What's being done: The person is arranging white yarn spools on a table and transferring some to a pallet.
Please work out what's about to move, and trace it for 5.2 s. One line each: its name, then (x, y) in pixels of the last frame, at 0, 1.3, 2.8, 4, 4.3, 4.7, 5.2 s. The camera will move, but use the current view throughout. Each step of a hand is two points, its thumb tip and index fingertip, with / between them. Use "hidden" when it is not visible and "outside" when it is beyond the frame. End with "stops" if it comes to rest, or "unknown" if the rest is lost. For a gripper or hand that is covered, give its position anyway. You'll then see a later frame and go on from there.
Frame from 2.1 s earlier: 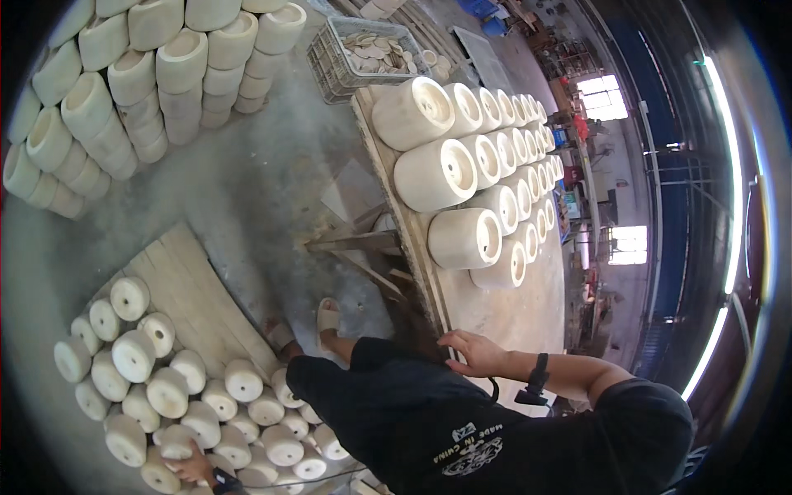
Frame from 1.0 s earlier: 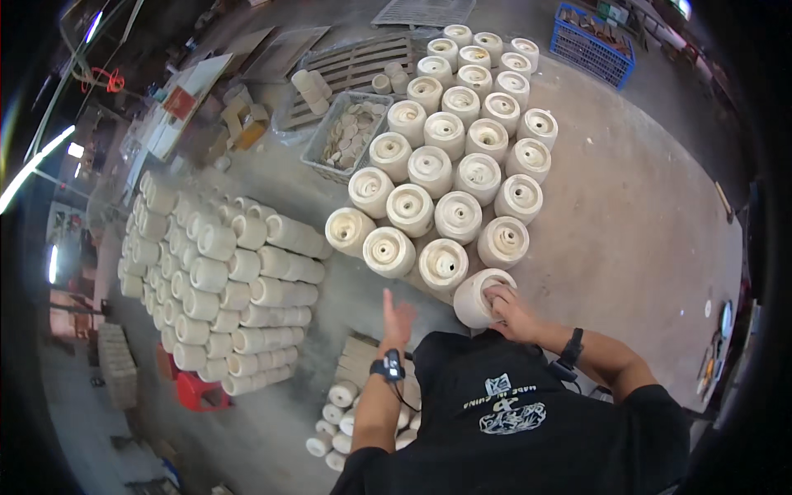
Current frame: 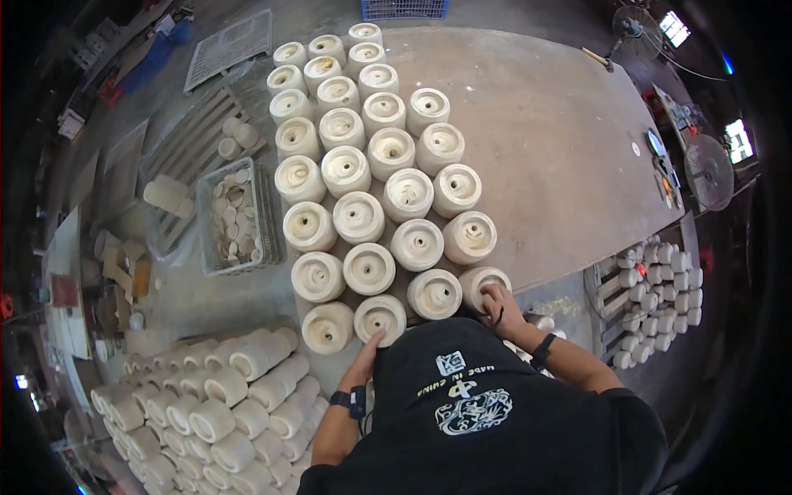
white cylindrical spool: hidden hidden (529, 451) (527, 434) (533, 377) (569, 332) (549, 230)
white cylindrical spool: hidden hidden (562, 437) (562, 437) (562, 437) (561, 437) (538, 445)
left hand: (382, 330)/(392, 332) (289, 339)/(309, 328) (520, 331)/(515, 328) (514, 354)/(515, 339) (532, 377)/(543, 347) (557, 345)/(582, 309) (538, 242)/(564, 204)
right hand: (485, 319)/(483, 300) (490, 287)/(493, 285) (501, 389)/(502, 402) (525, 433)/(522, 451) (535, 391)/(525, 378) (545, 429)/(560, 442) (534, 444)/(545, 459)

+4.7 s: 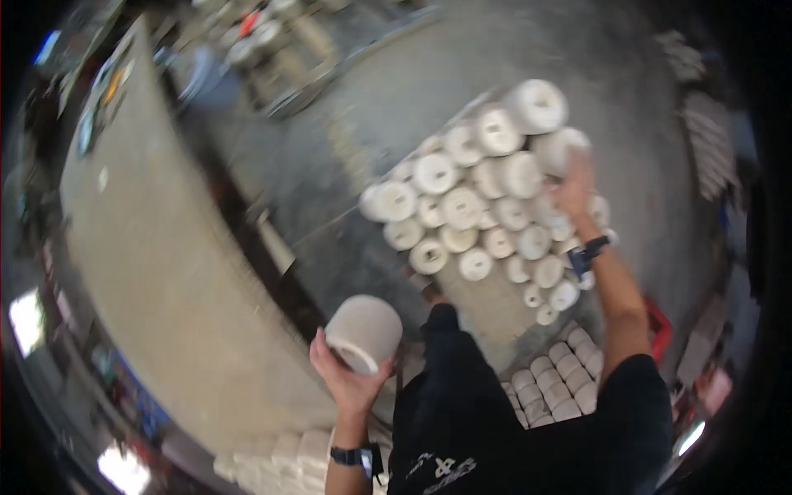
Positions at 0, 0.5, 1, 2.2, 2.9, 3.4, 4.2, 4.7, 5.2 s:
white cylindrical spool: (363, 334) (262, 384) (254, 399) (254, 399) (254, 399) (254, 399) (254, 399) (262, 384) (232, 365)
white cylindrical spool: (562, 151) (565, 143) (511, 249) (303, 422) stops
white cylindrical spool: (537, 106) (537, 106) (537, 106) (536, 108) (351, 368) (293, 406) (229, 347) (216, 363) (192, 351)
left hand: (389, 359)/(319, 332) (281, 387)/(229, 390) (362, 356)/(315, 334) (298, 421)/(266, 435) (378, 414)/(294, 398) (322, 434)/(262, 420) (332, 423)/(321, 432) (430, 434)/(424, 434) outside/(508, 476)
right hand: (544, 182)/(571, 150) (564, 151)/(589, 125) (529, 241)/(525, 235) (524, 121)/(558, 91) (359, 320)/(347, 346) (301, 382)/(306, 362) (230, 334)/(217, 326) (254, 368)/(240, 365) (207, 342)/(205, 341)

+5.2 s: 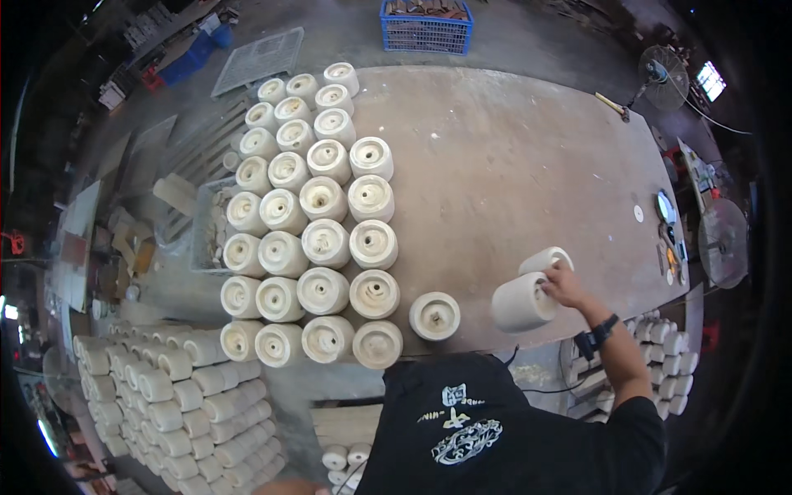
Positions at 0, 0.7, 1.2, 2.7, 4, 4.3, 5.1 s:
white cylindrical spool: (522, 303) (678, 208) (515, 157) (493, 236) (493, 236) (501, 240) (379, 112)
white cylindrical spool: (546, 266) (682, 154) (526, 121) (512, 201) (512, 201) (516, 203) (399, 77)
left hand: outside/(327, 490) (336, 268)/(314, 245) (201, 302)/(194, 287) (355, 443)/(353, 436) (344, 201)/(330, 178) (328, 206)/(312, 183) (324, 217)/(314, 191)
right hand: (543, 289)/(540, 279) (697, 168)/(697, 162) (530, 137)/(527, 133) (480, 474)/(472, 464) (500, 228)/(495, 195) (512, 228)/(505, 218) (394, 103)/(391, 94)

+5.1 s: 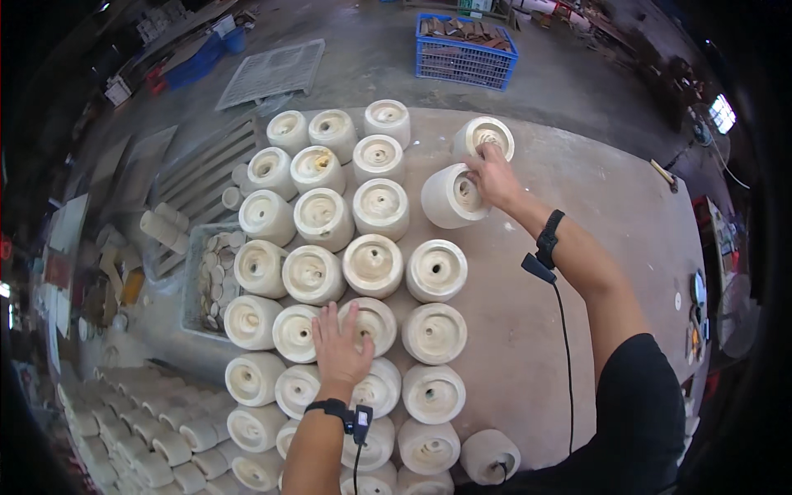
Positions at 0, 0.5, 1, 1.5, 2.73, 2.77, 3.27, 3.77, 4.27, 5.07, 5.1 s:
white cylindrical spool: (454, 196) (441, 208) (441, 211) (448, 215) (441, 211) stops
white cylindrical spool: (490, 457) (490, 457) (490, 457) (490, 457) (493, 452) (489, 455) (533, 289) (498, 164) (458, 139) (438, 124) (435, 123)
white cylindrical spool: (484, 142) (445, 160) (445, 164) (435, 162) stops
left hand: (365, 339)/(353, 304) (364, 342)/(352, 307) (361, 344)/(348, 308) (359, 344)/(347, 308) (352, 341)/(343, 304) (351, 341)/(342, 304) (353, 342)/(343, 307) (356, 349)/(344, 316) (353, 345)/(342, 317) stops
right hand: (469, 178)/(465, 164) (448, 187)/(439, 178) (445, 192)/(448, 186) (456, 202)/(460, 206) (504, 462)/(501, 436) (500, 474)/(500, 447) (546, 298)/(541, 296) (509, 166)/(508, 174) (472, 183)/(478, 153) (459, 179)/(455, 148) (460, 181)/(453, 150)

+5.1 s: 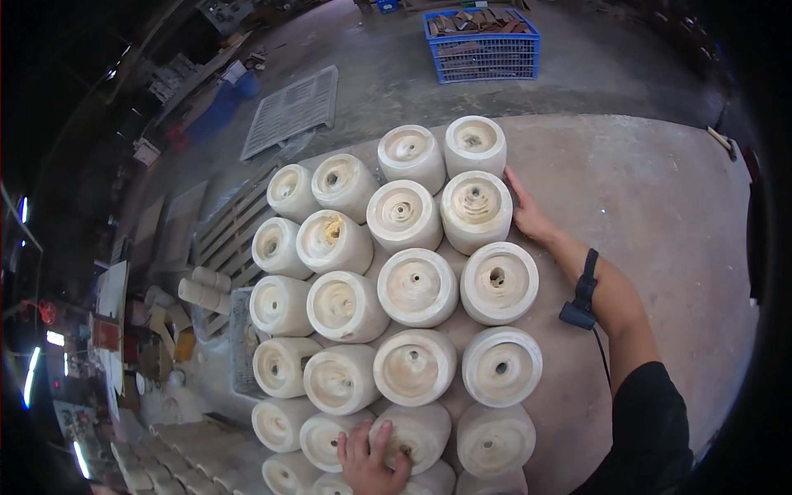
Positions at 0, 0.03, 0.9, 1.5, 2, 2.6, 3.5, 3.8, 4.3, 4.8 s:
left hand: (399, 452)/(383, 426) (399, 452)/(384, 426) (407, 428)/(390, 395) outside outside outside unknown
right hand: (515, 211)/(503, 170) (517, 213)/(502, 173) outside outside unknown

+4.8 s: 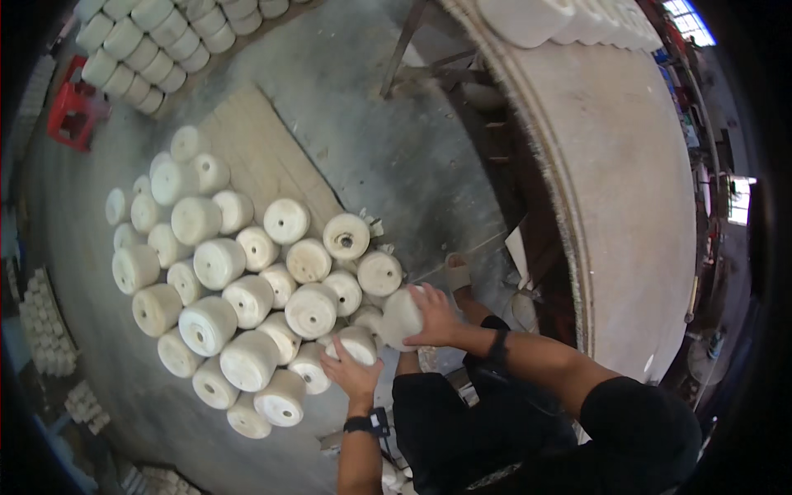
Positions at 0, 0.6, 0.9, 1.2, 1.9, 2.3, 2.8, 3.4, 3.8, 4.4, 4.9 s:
white cylindrical spool: (403, 318) (599, 211) (605, 184) (627, 150) (650, 181) (666, 175) stops
white cylindrical spool: (354, 348) (423, 332) (503, 320) (583, 269) (622, 197) (631, 188) stops
white cylindrical spool: (312, 309) (312, 309) (312, 309) (312, 309) (312, 309) (312, 309) (312, 309) (314, 309) (418, 326) (600, 296) (599, 273)
white cylindrical spool: (281, 398) (281, 398) (281, 398) (281, 398) (281, 398) (281, 398) (281, 398) (280, 398) (288, 392) (468, 302) (530, 228)
left hand: (379, 361)/(333, 338) (422, 337)/(375, 324) (477, 324)/(421, 295) (529, 288)/(485, 247) (553, 197)/(548, 199) (551, 204)/(542, 199) (328, 393)/(275, 410) (306, 382)/(258, 394) (313, 395)/(259, 394) (450, 318)/(434, 284) (524, 190)/(510, 188)
right hand: (410, 344)/(410, 288) (627, 223)/(612, 216) (616, 210)/(609, 204) (634, 162)/(651, 177) (632, 205)/(644, 184) (620, 277)/(632, 239) (502, 348)/(476, 308) (342, 330)/(300, 299) (426, 331)/(430, 288) (630, 291)/(601, 281) (613, 284)/(594, 279)

